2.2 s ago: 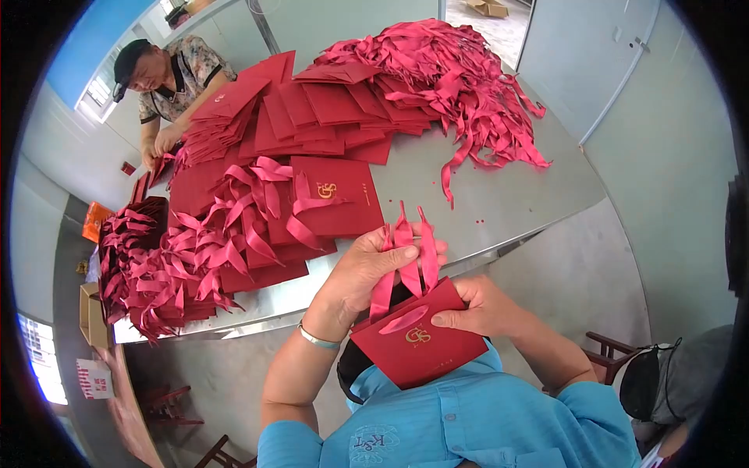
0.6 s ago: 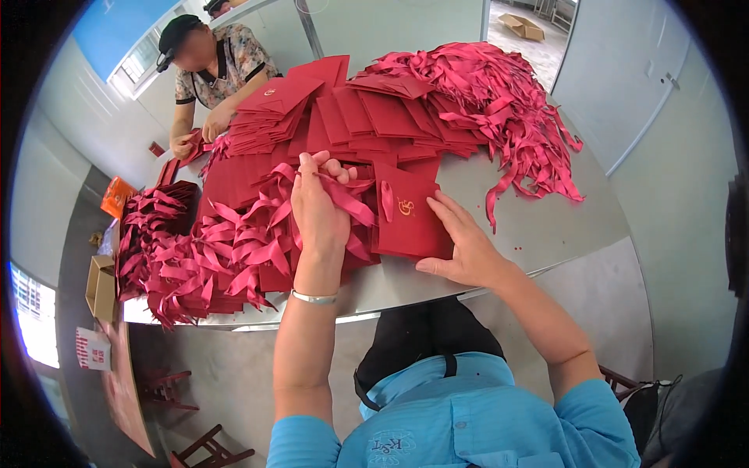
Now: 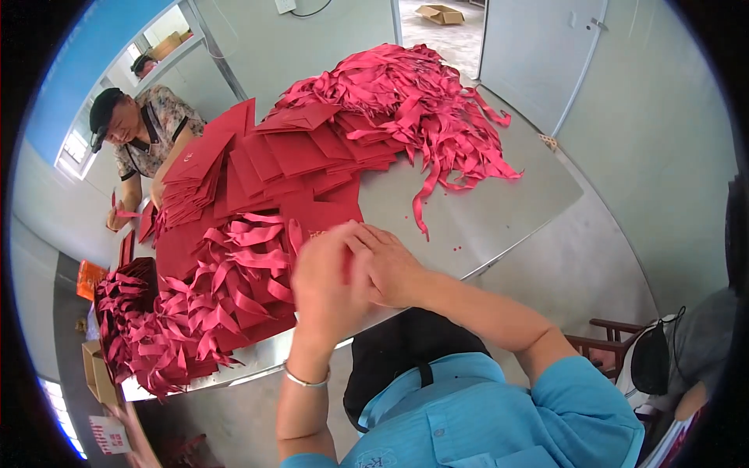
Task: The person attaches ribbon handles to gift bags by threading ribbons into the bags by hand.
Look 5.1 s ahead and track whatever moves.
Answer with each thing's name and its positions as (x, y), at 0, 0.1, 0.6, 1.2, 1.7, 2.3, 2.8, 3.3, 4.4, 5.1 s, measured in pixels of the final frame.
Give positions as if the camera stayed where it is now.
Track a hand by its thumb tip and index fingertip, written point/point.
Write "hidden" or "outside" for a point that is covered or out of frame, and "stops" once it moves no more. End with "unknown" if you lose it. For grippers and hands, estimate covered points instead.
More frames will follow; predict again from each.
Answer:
red gift bag with ribbon handles: (325, 222) (326, 238) (333, 240) (345, 237) (344, 237) (338, 240) stops
red gift bag with gold logo: (298, 117) (298, 117) (298, 117) (277, 120) (270, 119) (293, 88) (325, 146) (337, 150) (375, 186) (428, 249)
left hand: (360, 254)/(343, 226) (404, 254)/(389, 227) (406, 221)/(389, 224) (403, 235)/(401, 231) (406, 234)/(402, 231) (415, 222)/(392, 199) (336, 189)/(349, 190) (342, 193)/(348, 197) (311, 196)/(363, 167) (404, 226)/(418, 212)
right hand: (351, 287)/(348, 234) (364, 287)/(354, 238) (426, 211)/(421, 209) (298, 137)/(288, 120) (283, 130)/(290, 120) (286, 81)/(296, 76) (353, 123)/(355, 121) (376, 118)/(371, 123) (438, 181)/(434, 176) (460, 231)/(454, 204)

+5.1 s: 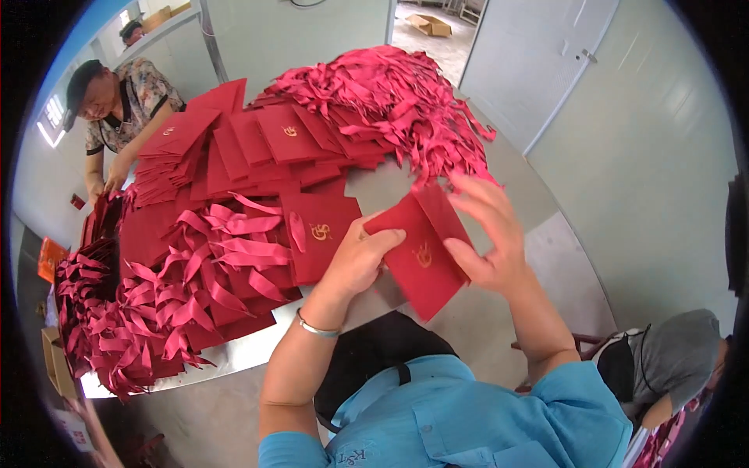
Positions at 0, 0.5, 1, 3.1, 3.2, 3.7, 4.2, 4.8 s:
red gift bag with gold logo: (421, 250) (430, 279) (405, 315) (374, 376) (379, 373) stops
pink satin ribbon: (405, 209) (405, 209) (405, 209) (407, 214) (410, 214) (416, 225) (420, 230) (416, 279)
left hand: (397, 227)/(409, 214) (414, 239)/(438, 240) (408, 289)/(425, 274) (361, 357)/(358, 353) (367, 356)/(363, 352) (369, 358)/(364, 355) (362, 347)/(365, 341) (367, 347)/(375, 343)
right hand: (457, 234)/(457, 207) (454, 242)/(450, 231) (443, 287)/(454, 249) (415, 200)/(408, 196) (415, 205)/(411, 199) (418, 251)/(414, 244) (413, 260)/(410, 262) (399, 339)/(402, 334)

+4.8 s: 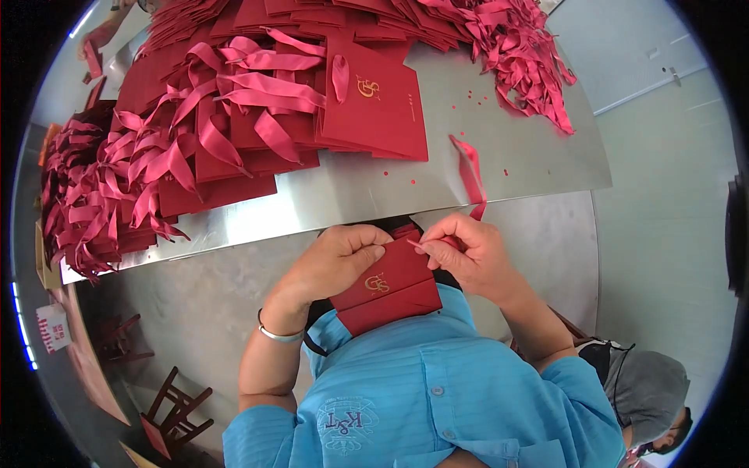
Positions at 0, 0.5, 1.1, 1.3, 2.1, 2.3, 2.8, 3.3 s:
red gift bag with gold logo: (386, 284) (385, 287) (390, 293) stops
pink satin ribbon: (473, 183) (471, 189) (473, 192) (474, 194) (436, 250) (435, 246) (429, 245) (430, 241)
left hand: (380, 249)/(390, 246) (379, 251)/(394, 249) (393, 269)/(401, 260) (394, 273)/(403, 264) (387, 283)/(396, 264) (386, 281)/(396, 260) (389, 285)/(390, 271) (380, 284)/(388, 267)
right hand: (425, 250)/(429, 245) (425, 251)/(423, 243) (417, 246)/(416, 241) (416, 253)/(417, 247) (410, 253)/(411, 248) (413, 250)/(411, 245) (403, 249)/(401, 243) (406, 244)/(405, 239)

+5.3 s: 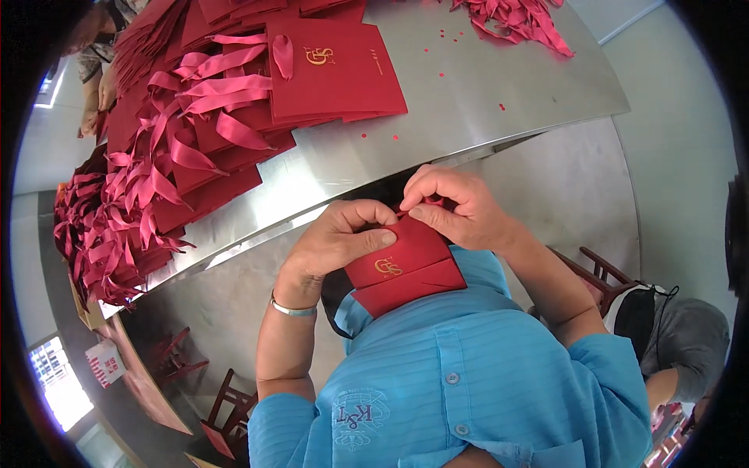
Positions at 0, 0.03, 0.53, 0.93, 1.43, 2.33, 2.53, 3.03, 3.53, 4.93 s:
pink satin ribbon: (431, 202) (431, 202) (422, 202) (422, 204) (420, 206) (422, 200) (439, 207) (425, 238) (434, 236) (428, 233)
left hand: (391, 238)/(397, 224) (391, 239)/(396, 225) (384, 250)/(393, 235) (387, 251)/(390, 239) (384, 254)/(386, 242) (396, 238)/(391, 236) (394, 233)/(389, 231) (393, 237)/(396, 228) stops
right hand: (416, 208)/(412, 204) (414, 208)/(410, 205) (401, 213)/(400, 207) (401, 215)/(402, 211) (398, 219)/(399, 212) (403, 209)/(403, 204) (419, 212)/(418, 206) (414, 234)/(409, 233) (421, 230)/(417, 229) (421, 227)/(417, 227)

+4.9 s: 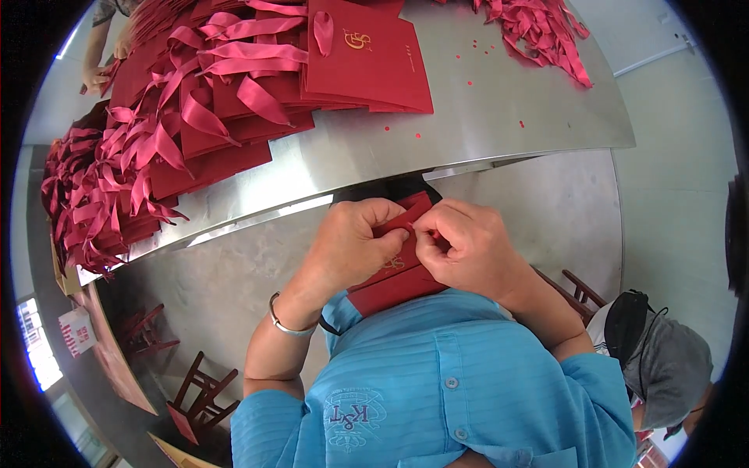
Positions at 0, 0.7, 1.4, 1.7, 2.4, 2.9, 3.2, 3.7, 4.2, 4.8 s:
red gift bag with gold logo: (396, 261) (396, 261) (396, 261) (397, 262) (400, 267) (423, 270) (437, 276) (434, 271) (424, 269) (423, 272)
pink satin ribbon: (437, 236) (437, 234) (437, 234) (435, 233) (428, 222) (443, 248) (448, 271) (423, 231) (416, 215) (412, 207)
left hand: (401, 237)/(406, 226) (398, 236)/(405, 225) (399, 235)/(404, 224) (397, 234)/(402, 223) (400, 232)/(410, 216) (420, 249)/(414, 239) (427, 269)/(421, 262) (419, 272)/(414, 265) (405, 256)/(404, 250) (412, 255)/(410, 244)
right hand: (429, 230)/(427, 229) (426, 229)/(428, 229) (426, 230)/(427, 229) (425, 229)/(427, 229) (421, 219)/(425, 207) (440, 222)/(418, 215) (448, 252)/(416, 245) (420, 195)/(414, 176) (443, 158)/(441, 150) (404, 191)/(409, 186)

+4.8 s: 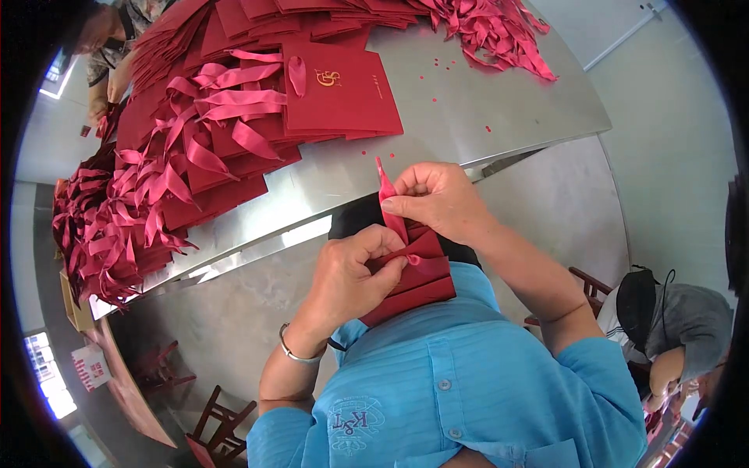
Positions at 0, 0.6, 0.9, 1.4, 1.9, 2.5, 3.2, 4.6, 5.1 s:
red gift bag with gold logo: (412, 277) (399, 273) (397, 271) (396, 271) (392, 274) (379, 279) (374, 278) (394, 276) (395, 273)
pink satin ribbon: (396, 220) (415, 250) (435, 248) (467, 257) (435, 309) (390, 248) (392, 239) (395, 228) (394, 225)
left hand: (400, 262)/(396, 253) (390, 249)/(392, 234) (390, 244)/(394, 234) (386, 238)/(387, 234) (386, 240)/(388, 233) (355, 250)/(362, 233) (332, 272)/(336, 257) (355, 277)/(365, 266) (360, 276)/(364, 261)
right hand: (386, 206)/(390, 201) (441, 265)/(443, 243) (471, 265)/(474, 253) (552, 287)/(543, 279) (504, 385)/(492, 385) (391, 233)/(394, 227) stops

